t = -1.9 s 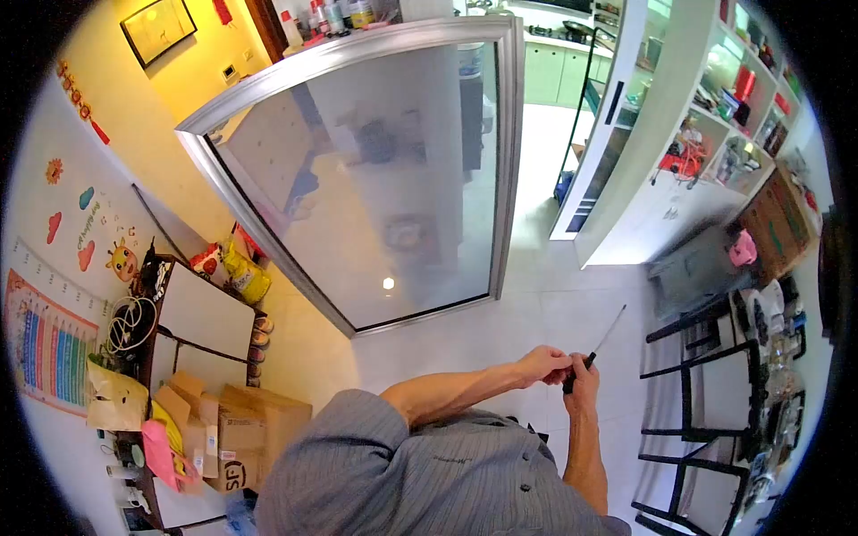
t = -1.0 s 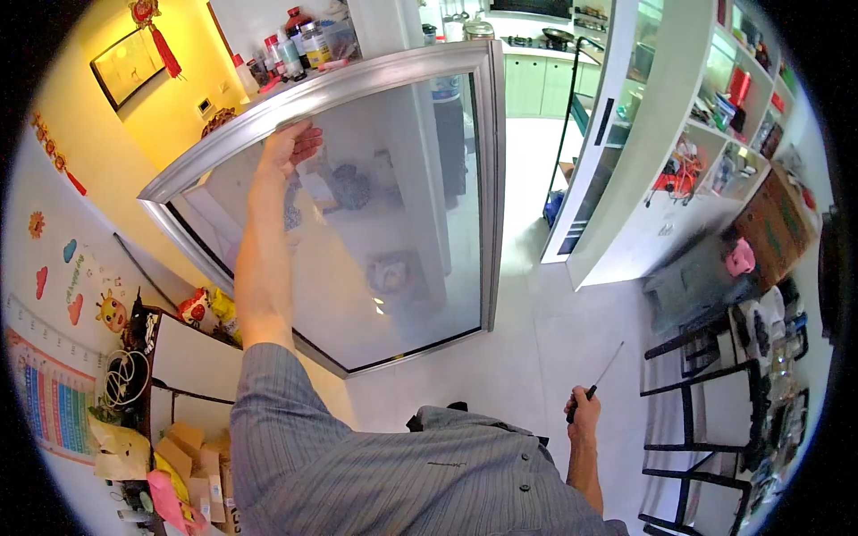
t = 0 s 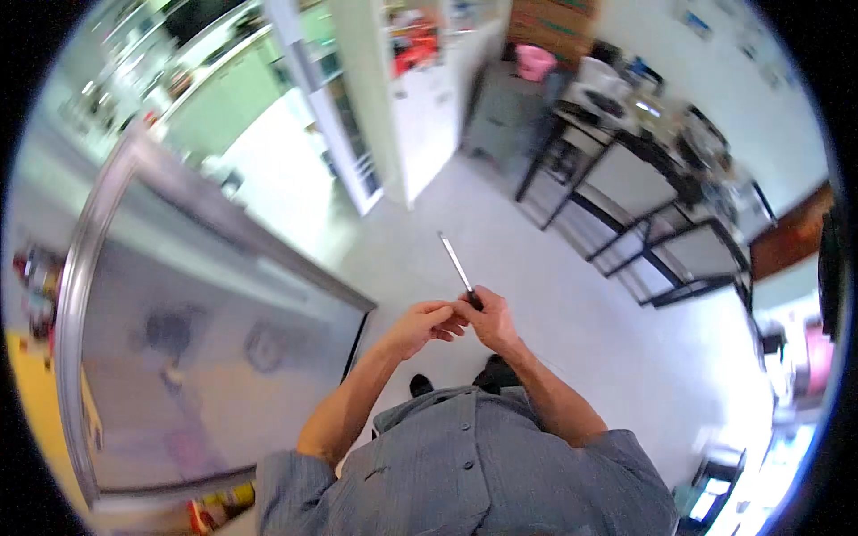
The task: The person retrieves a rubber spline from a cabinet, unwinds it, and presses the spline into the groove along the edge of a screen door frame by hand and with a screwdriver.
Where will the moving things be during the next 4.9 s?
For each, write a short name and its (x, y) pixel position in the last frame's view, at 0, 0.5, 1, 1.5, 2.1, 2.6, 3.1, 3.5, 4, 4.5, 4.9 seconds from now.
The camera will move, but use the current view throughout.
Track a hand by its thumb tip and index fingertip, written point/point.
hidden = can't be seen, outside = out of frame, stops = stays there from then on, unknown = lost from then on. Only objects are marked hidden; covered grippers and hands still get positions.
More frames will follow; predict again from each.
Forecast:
black-handled screwdriver: (465, 281) (612, 229) (653, 199) (627, 141) (612, 151) (614, 158) (616, 149) (620, 105) (586, 112) (588, 110) (604, 101)
left hand: (447, 310)/(458, 314) (590, 252)/(593, 258) (609, 189)/(608, 193) (578, 127)/(577, 131) (582, 124)/(582, 125) (574, 124)/(574, 124) (577, 124)/(574, 122) (578, 129)/(573, 126) (578, 117)/(575, 110) (580, 118)/(577, 112) (579, 131)/(575, 125)
right hand: (458, 303)/(462, 306) (595, 244)/(593, 252) (638, 206)/(637, 213) (626, 152)/(625, 157) (613, 162)/(612, 167) (617, 170)/(615, 172) (619, 161)/(618, 163) (624, 117)/(625, 116) (591, 122)/(593, 123) (592, 121)/(596, 121) (617, 116)/(616, 113)

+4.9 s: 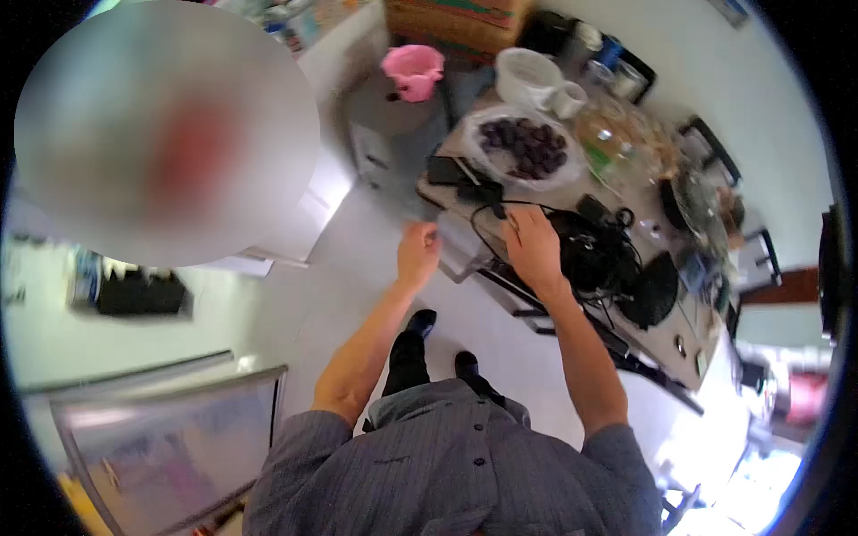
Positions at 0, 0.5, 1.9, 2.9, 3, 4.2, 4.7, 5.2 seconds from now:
long black rubber spline: hidden hidden hidden hidden hidden (51, 400) (48, 361) (50, 359)
left hand: (437, 242)/(433, 228) (396, 434)/(393, 428) outside outside outside (116, 463)/(118, 461) (103, 433)/(105, 432) (100, 424)/(102, 424)
right hand: (504, 230)/(508, 217) (478, 431)/(470, 418) outside outside outside (89, 429)/(88, 424) (51, 354)/(50, 347) (45, 351)/(43, 347)

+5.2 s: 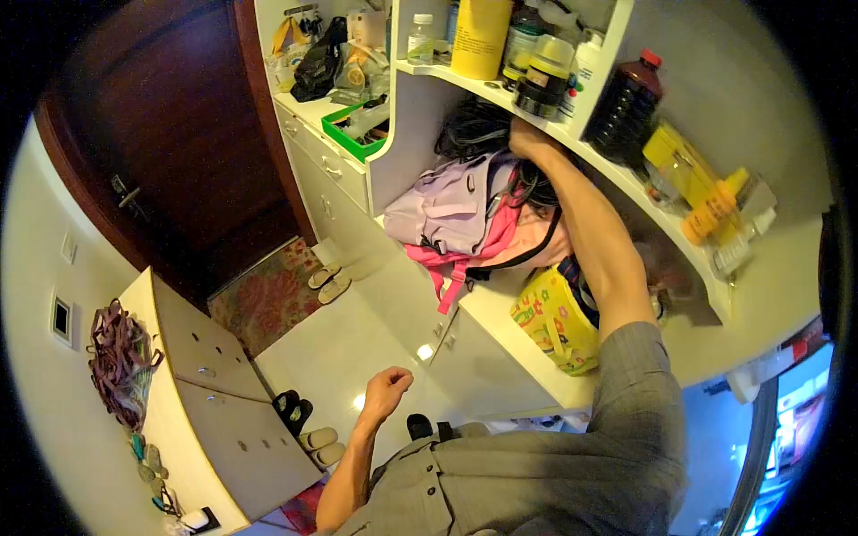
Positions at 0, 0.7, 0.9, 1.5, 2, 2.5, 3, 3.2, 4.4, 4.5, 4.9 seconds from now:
long black rubber spline: (496, 145) (444, 478) (498, 523) outside outside outside (722, 530) (731, 505) (761, 383) (764, 381) (768, 382)
left hand: (410, 378)/(410, 380) (466, 484)/(481, 415) outside/(545, 489) outside outside outside (727, 525)/(717, 531) (733, 500)/(726, 504) (751, 380)/(749, 379) (753, 375)/(751, 377) (757, 370)/(757, 376)
right hand: (516, 127)/(519, 119) (463, 472)/(479, 443) (500, 523)/(523, 497) outside outside outside (710, 535)/(716, 530) (725, 510)/(725, 506) (757, 385)/(757, 384) stops

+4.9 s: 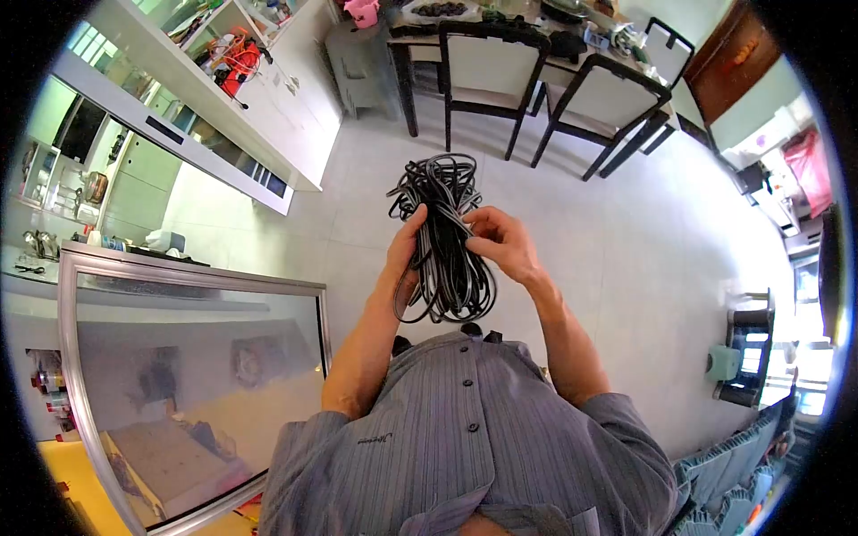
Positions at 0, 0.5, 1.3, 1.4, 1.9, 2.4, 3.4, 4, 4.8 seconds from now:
long black rubber spline: (440, 239) (422, 246) (472, 251) (469, 266) (475, 291) (461, 291) (413, 325) (320, 303) (149, 219)
left hand: (421, 204)/(446, 212) (391, 205)/(420, 211) (425, 158)/(424, 159) (426, 149)/(426, 149) (114, 64)/(137, 43) (151, 162)/(163, 156) (318, 287)/(328, 293) (241, 292)/(252, 294) (151, 239)/(161, 237)
right hand: (474, 238)/(471, 223) (539, 219)/(523, 223) (457, 236)/(443, 236) (454, 244)/(443, 237) (480, 243)/(486, 246) (586, 79)/(591, 71) (305, 216)/(304, 221) (235, 120)/(244, 129) (147, 228)/(149, 236)

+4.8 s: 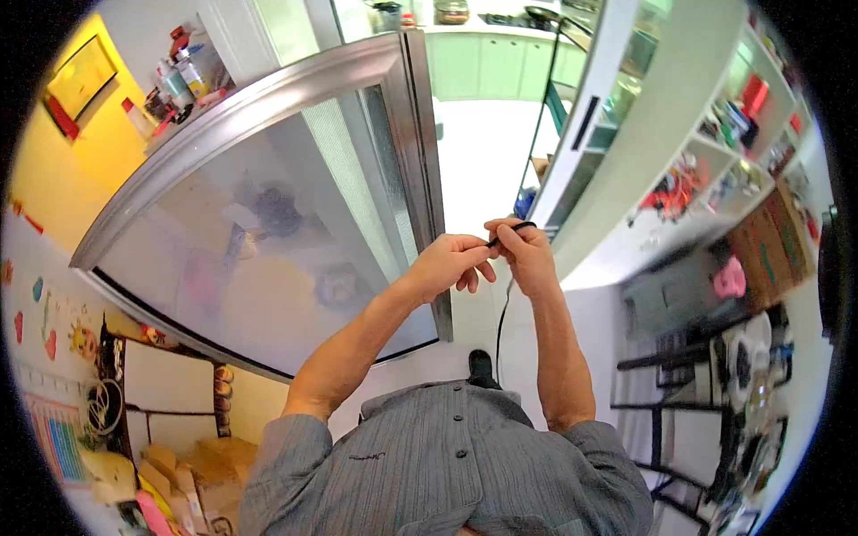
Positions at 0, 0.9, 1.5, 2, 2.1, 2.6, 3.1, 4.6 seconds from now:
long black rubber spline: (516, 228) (501, 78) (486, 29) (464, 2) (464, 3) (463, 10) stops
left hand: (491, 249)/(497, 260) (451, 100)/(460, 109) (425, 79)/(416, 71) (412, 52)/(371, 25) (412, 56)/(373, 33) stops
right hand: (502, 227)/(489, 229) (460, 86)/(455, 86) (446, 31)/(439, 29) (411, 11)/(407, 12) (410, 14)/(406, 15) (408, 19)/(405, 19) (408, 16)/(406, 17) (407, 25)/(401, 21)

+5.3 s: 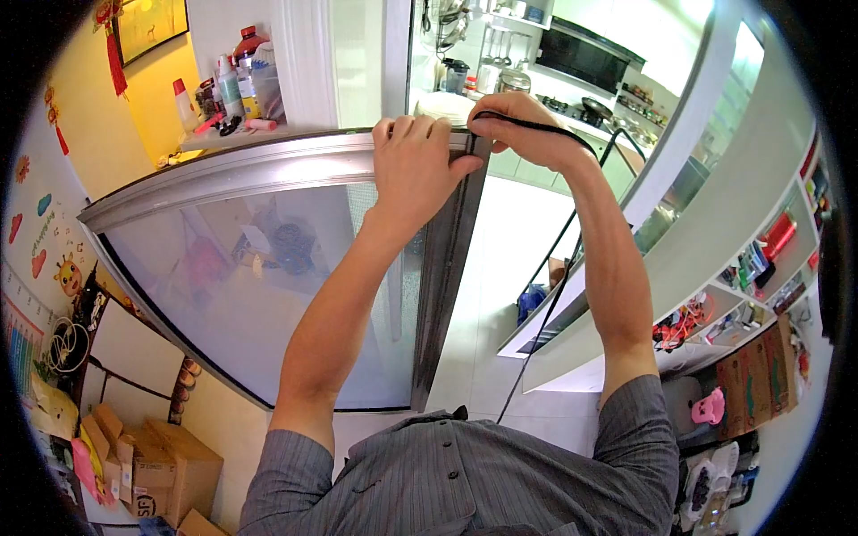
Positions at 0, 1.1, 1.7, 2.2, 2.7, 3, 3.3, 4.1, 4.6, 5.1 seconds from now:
long black rubber spline: (540, 127) (540, 130) (547, 134) (551, 139) (548, 138) (546, 137) (548, 142) (562, 125) (562, 121) (559, 129)
left hand: (474, 164)/(448, 125) (473, 163)/(447, 127) (484, 132)/(480, 105) (488, 115)/(491, 104) (485, 118)/(486, 109) (485, 119)/(487, 109) (487, 121)/(488, 113) (488, 113)/(487, 108) (476, 152)/(447, 144) (468, 173)/(454, 131)
right hand: (474, 124)/(475, 129) (475, 128)/(479, 129) (476, 130)/(481, 129) (479, 132)/(476, 127) (477, 131)/(476, 126) (478, 132)/(475, 128) (477, 136)/(472, 127) (510, 97)/(500, 86) (497, 90)/(487, 90) (489, 103)/(482, 105)

